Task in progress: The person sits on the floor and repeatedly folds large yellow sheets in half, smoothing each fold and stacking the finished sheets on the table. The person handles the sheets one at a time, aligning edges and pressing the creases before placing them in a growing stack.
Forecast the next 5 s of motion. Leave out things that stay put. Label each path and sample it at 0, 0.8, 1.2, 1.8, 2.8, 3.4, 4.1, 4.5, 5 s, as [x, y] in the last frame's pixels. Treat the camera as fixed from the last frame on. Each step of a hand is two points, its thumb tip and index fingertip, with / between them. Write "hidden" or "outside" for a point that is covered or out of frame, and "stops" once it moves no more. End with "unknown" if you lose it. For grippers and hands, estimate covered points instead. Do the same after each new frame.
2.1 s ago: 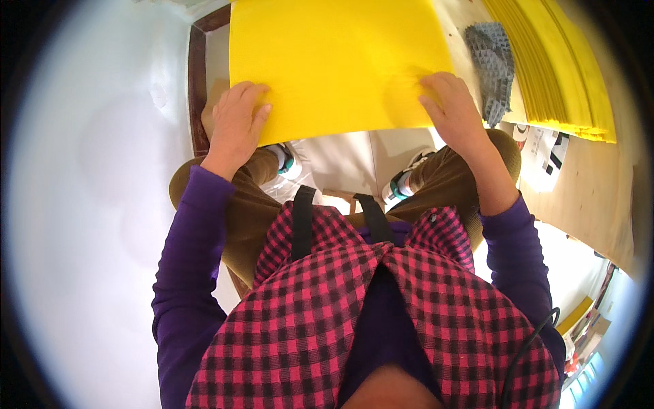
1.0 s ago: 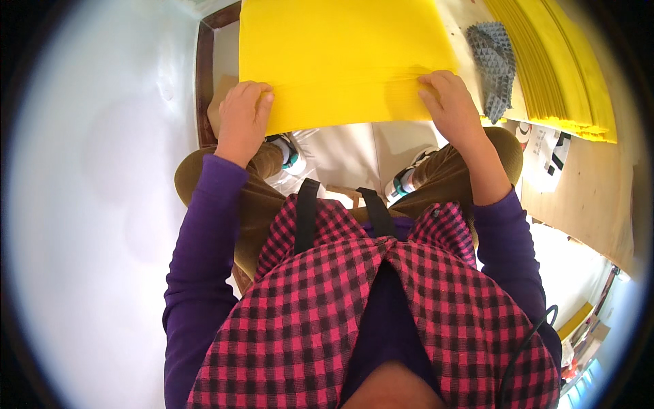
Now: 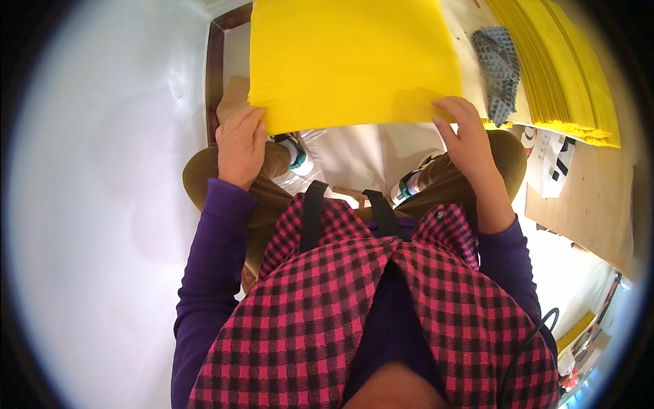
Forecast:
layered bunch of large yellow sheets: [353, 53] [353, 47] [356, 44] [354, 45] [350, 47] [350, 47] [358, 42] [360, 39] [355, 38]
left hand: [261, 125]/[262, 111] [260, 109]/[258, 90] [267, 98]/[269, 81] [264, 100]/[265, 85] [267, 92]/[266, 88] [267, 95]/[266, 89] [301, 126]/[308, 96] [266, 116]/[282, 94] [250, 118]/[256, 91]
right hand: [437, 118]/[438, 103] [458, 141]/[459, 131] [469, 100]/[469, 91] [453, 69]/[456, 59] [444, 79]/[446, 76] [445, 83]/[447, 79] [446, 109]/[439, 96] [447, 101]/[442, 90] [446, 100]/[442, 91]

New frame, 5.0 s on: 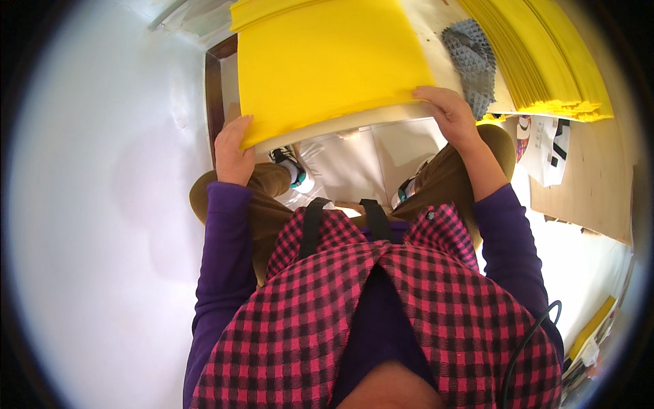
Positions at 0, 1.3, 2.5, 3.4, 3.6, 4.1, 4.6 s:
layered bunch of large yellow sheets: [329, 57] [322, 54] [319, 45] [322, 46] [323, 49] [323, 48] [318, 46]
left hand: [246, 143]/[248, 118] [253, 121]/[251, 113] [253, 126]/[252, 118] [250, 132]/[249, 119] [251, 131]/[251, 119] [250, 125]/[251, 116] [249, 120]/[250, 114]
right hand: [425, 103]/[419, 95] [435, 108]/[430, 77] [431, 97]/[425, 86] [433, 99]/[425, 86] [434, 98]/[426, 87] [434, 93]/[426, 83] [436, 90]/[430, 77]

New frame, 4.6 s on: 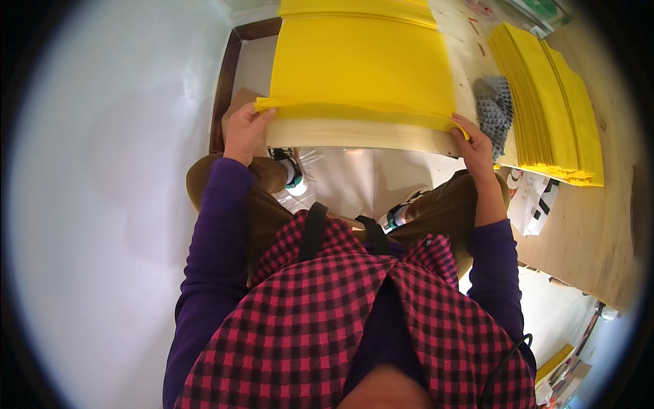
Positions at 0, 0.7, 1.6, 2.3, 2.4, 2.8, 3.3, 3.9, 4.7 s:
left hand: [272, 110]/[274, 104] [266, 105]/[271, 104] [268, 111]/[274, 107] [258, 107]/[267, 108] [259, 106]/[267, 108] [260, 105]/[268, 107] stops
right hand: [454, 131]/[452, 118] [452, 131]/[451, 119] [452, 132]/[450, 119] [446, 139]/[445, 125] [452, 143]/[452, 130] [549, 161]/[558, 154] [555, 158]/[556, 144] [560, 144]/[562, 147] [562, 152]/[567, 138]

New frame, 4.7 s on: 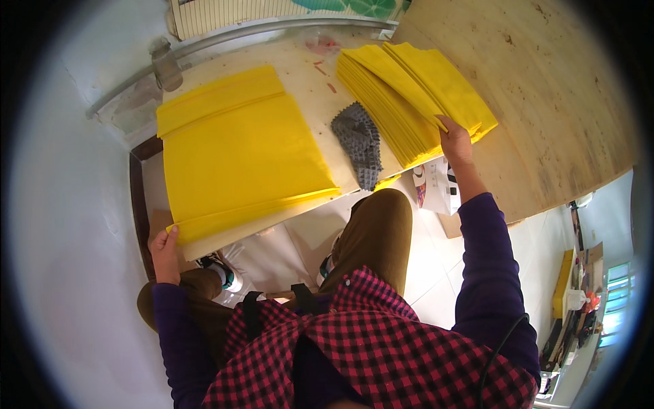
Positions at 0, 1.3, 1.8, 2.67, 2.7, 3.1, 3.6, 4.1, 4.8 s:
layered bunch of large yellow sheets: [241, 155] [241, 155] [241, 156] [236, 159] [236, 159] [236, 162] [237, 166] [237, 172] [233, 173]
folded yellow sheet: [404, 84] [391, 106] [392, 107] [354, 80] [348, 75] [309, 54] [320, 84] [277, 110] [277, 110]
right hand: [437, 129]/[435, 114] [415, 126]/[413, 126] [409, 120]/[419, 111] [383, 54]/[382, 41] [379, 49]/[377, 37] [342, 23]/[341, 17] [332, 60]/[333, 49] [300, 190]/[295, 180] [282, 209]/[284, 205]

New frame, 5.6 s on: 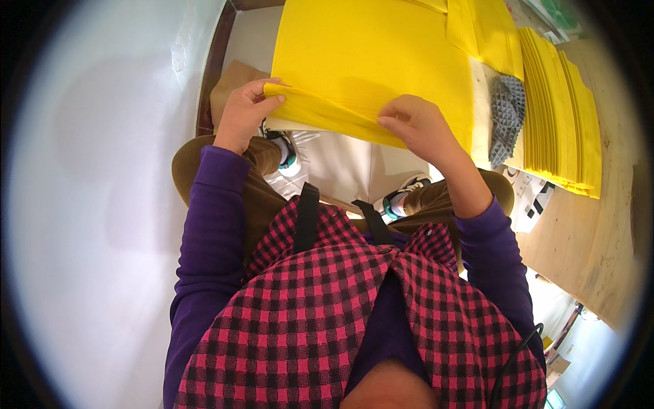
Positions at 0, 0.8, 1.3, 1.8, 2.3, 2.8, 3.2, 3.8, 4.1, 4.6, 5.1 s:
left hand: [281, 95]/[285, 83] [284, 88]/[284, 83] [282, 90]/[284, 83] [282, 89]/[286, 82] [277, 83]/[282, 85] [284, 92]/[286, 84] [285, 93]/[288, 84] [286, 91]/[289, 85] [284, 88]/[287, 83] [286, 94]/[284, 82] [289, 93]/[284, 84]
right hand: [383, 120]/[386, 117] [366, 109]/[369, 108] [366, 107]/[369, 106] [387, 104]/[391, 97] [432, 111]/[434, 110] [422, 115]/[426, 115] [389, 114]/[392, 110] [387, 107]/[391, 106] [386, 105]/[391, 105] [383, 107]/[390, 107] [379, 104]/[383, 104]

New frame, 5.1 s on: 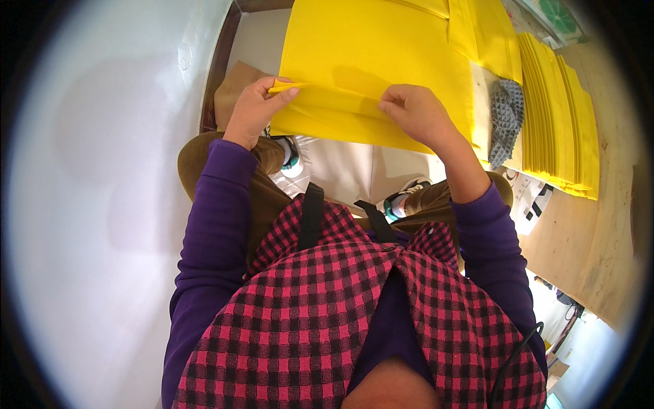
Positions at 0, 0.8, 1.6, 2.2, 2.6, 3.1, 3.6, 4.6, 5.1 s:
layered bunch of large yellow sheets: [374, 61] [373, 62] [374, 62] [375, 61] [376, 58] [375, 55] [375, 54] [384, 72] [386, 65]
left hand: [296, 93]/[291, 84] [294, 96]/[291, 85] [297, 102]/[294, 84] [297, 101]/[294, 87] [295, 104]/[293, 88] [297, 104]/[294, 85] [294, 90]/[292, 83] [264, 118]/[286, 100] [270, 87]/[273, 79]
right hand: [383, 105]/[386, 106] [381, 105]/[386, 105] [380, 105]/[384, 107] [356, 102]/[362, 101] [322, 95]/[330, 90] [320, 92]/[324, 92] [318, 90]/[321, 84] [463, 144]/[458, 127] [465, 116]/[464, 111]

